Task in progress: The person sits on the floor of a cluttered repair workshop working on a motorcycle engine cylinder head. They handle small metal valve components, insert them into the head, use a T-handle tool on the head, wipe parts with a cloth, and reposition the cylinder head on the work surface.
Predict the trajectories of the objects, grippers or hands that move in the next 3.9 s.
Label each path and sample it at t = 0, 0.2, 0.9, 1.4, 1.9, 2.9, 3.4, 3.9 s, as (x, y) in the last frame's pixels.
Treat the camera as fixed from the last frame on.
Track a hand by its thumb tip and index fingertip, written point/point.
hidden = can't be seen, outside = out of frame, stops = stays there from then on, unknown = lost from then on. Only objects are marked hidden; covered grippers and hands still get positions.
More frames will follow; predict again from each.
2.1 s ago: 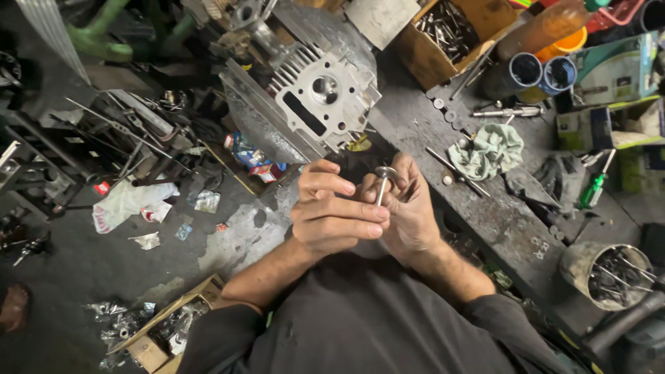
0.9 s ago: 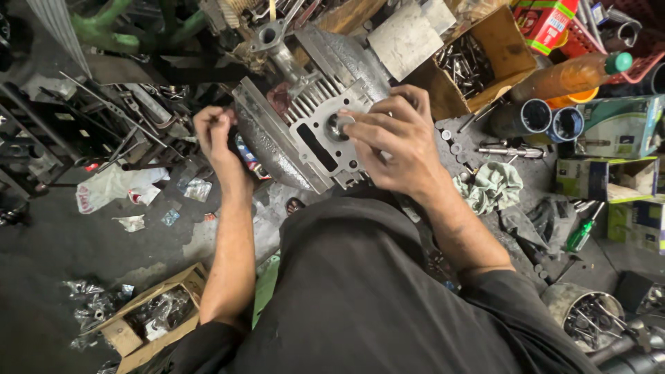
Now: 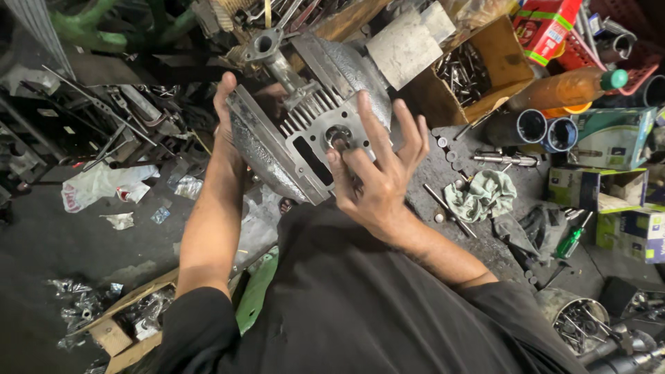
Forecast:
small steel engine valve: (340, 141) (331, 117) (338, 106) (336, 153) (372, 214) hidden hidden hidden
left hand: (224, 74)/(293, 84) (227, 66)/(280, 73) (232, 60)/(286, 68) (239, 98)/(285, 91) (262, 132)/(307, 131) (288, 320)/(344, 282) outside/(290, 364) outside
right hand: (332, 151)/(351, 163) (325, 126)/(342, 141) (333, 112)/(346, 120) (328, 162)/(343, 170) (372, 227)/(379, 227) outside outside outside

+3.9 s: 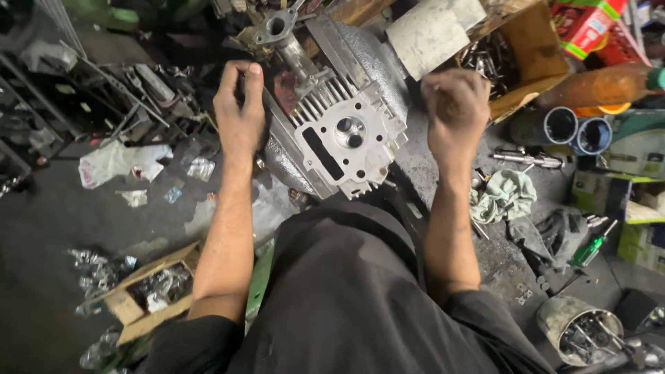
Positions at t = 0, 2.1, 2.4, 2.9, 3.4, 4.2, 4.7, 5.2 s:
steel T-handle valve seat cutter: (479, 228) (479, 228) (479, 228) (479, 228) (479, 228) (479, 228) (639, 158) (554, 110)
left hand: (255, 67)/(254, 73) outside outside/(170, 11) outside/(182, 15) outside outside unknown
right hand: (427, 86)/(429, 80) (438, 174)/(453, 161) (442, 156)/(449, 145) (446, 144)/(450, 140) (475, 157)/(479, 144) (509, 161)/(532, 161) (548, 159)/(572, 146) (474, 122)/(484, 75)

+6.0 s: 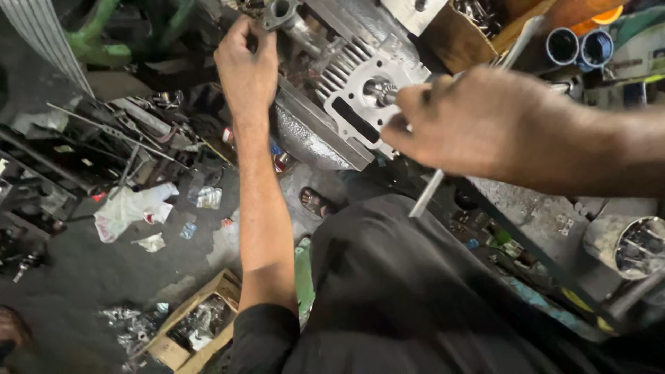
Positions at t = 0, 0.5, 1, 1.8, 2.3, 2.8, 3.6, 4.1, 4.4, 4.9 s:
steel T-handle valve seat cutter: (400, 101) (338, 102) (231, 105) (364, 122) (327, 90) (319, 88) (384, 101) (335, 58) (286, 19) (390, 102)
left hand: (269, 22)/(260, 30) (302, 37)/(299, 42) (319, 31)/(313, 45) (412, 208)/(398, 222) (434, 216)/(396, 160) outside (434, 237)/(412, 195) (583, 61)/(568, 74) (553, 28)/(467, 68) (418, 231)/(395, 228)
right hand: (452, 117)/(424, 107) (467, 130)/(449, 114) (469, 99)/(445, 101) (445, 138)/(394, 107) (480, 161)/(467, 129) (522, 145)/(484, 132) (446, 157)/(419, 128) (468, 118)/(442, 119) (535, 108)/(513, 72) (436, 129)/(421, 121)

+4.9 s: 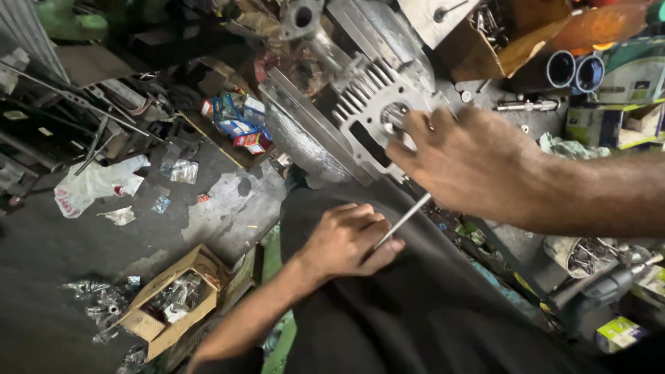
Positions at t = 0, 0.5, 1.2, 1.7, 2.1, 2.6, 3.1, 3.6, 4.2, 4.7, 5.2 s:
steel T-handle valve seat cutter: (412, 143) (462, 153) (402, 126) (433, 141) (453, 150) (406, 130) (454, 149) (520, 175) (508, 178) (479, 183) (478, 193)
right hand: (436, 145)/(422, 136) (453, 160)/(440, 146) (448, 159)/(408, 134) (459, 221)/(435, 162) (501, 146)/(470, 116) (460, 170)/(406, 134) (431, 168)/(422, 142) (645, 299)/(604, 219) (499, 180)/(501, 178) (464, 183)/(467, 181) (464, 193)/(467, 192)

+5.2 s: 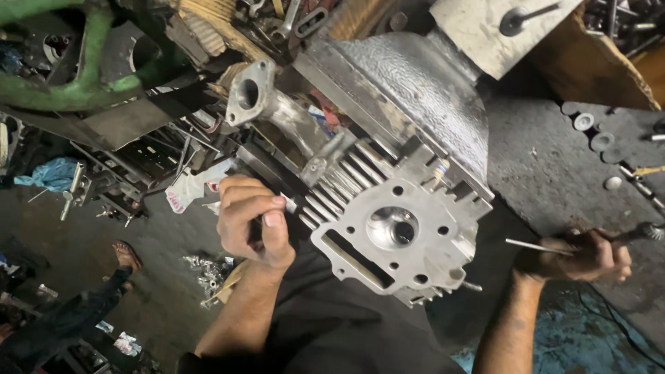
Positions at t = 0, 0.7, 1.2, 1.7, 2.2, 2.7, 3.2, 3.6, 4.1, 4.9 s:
steel T-handle valve seat cutter: (608, 242) (589, 292) (550, 265) (543, 231) (472, 191) (501, 218) (451, 183) (471, 274) (476, 231) (500, 263)
left hand: (276, 208)/(273, 199) (290, 182)/(296, 175) (316, 193)/(324, 191) (433, 296)/(446, 278) (490, 320)/(465, 308) outside (455, 291)/(435, 275) (473, 367)/(470, 197) outside/(559, 137) outside
right hand: (583, 240)/(590, 236) (577, 282)/(606, 282) (559, 291)/(566, 281) (579, 265)/(526, 209) (499, 249)/(483, 200) (563, 254)/(516, 179) (529, 220)/(473, 196) (504, 246)/(484, 214) outside (476, 249)/(464, 204)

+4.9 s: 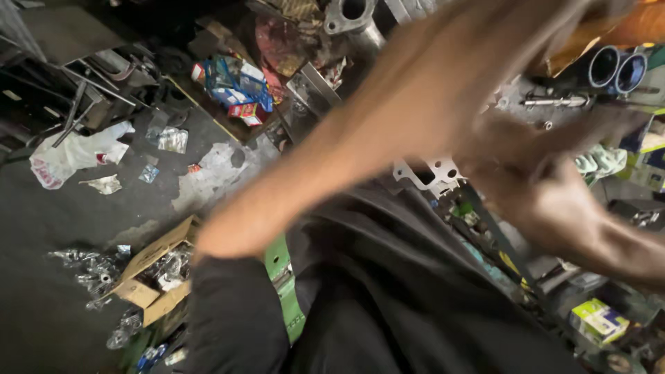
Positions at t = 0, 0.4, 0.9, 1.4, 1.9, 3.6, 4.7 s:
steel T-handle valve seat cutter: (502, 181) (515, 193) (549, 178) (501, 192) (484, 208) (541, 141) (541, 141)
pale green cloth rag: (600, 161) (600, 161) (600, 161) hidden hidden (575, 174) (423, 129)
left hand: (589, 144)/(593, 54) (619, 94)/(603, 82) (313, 144)/(299, 130) (301, 177)/(287, 171) (286, 200)/(271, 194) (282, 40)/(254, 17) (291, 46)/(287, 25)
right hand: (457, 184)/(442, 154) (619, 240)/(582, 240) (529, 182)/(512, 183) (485, 191)/(485, 186) (484, 205)/(490, 195) (574, 160)/(616, 139) (434, 135)/(420, 104)

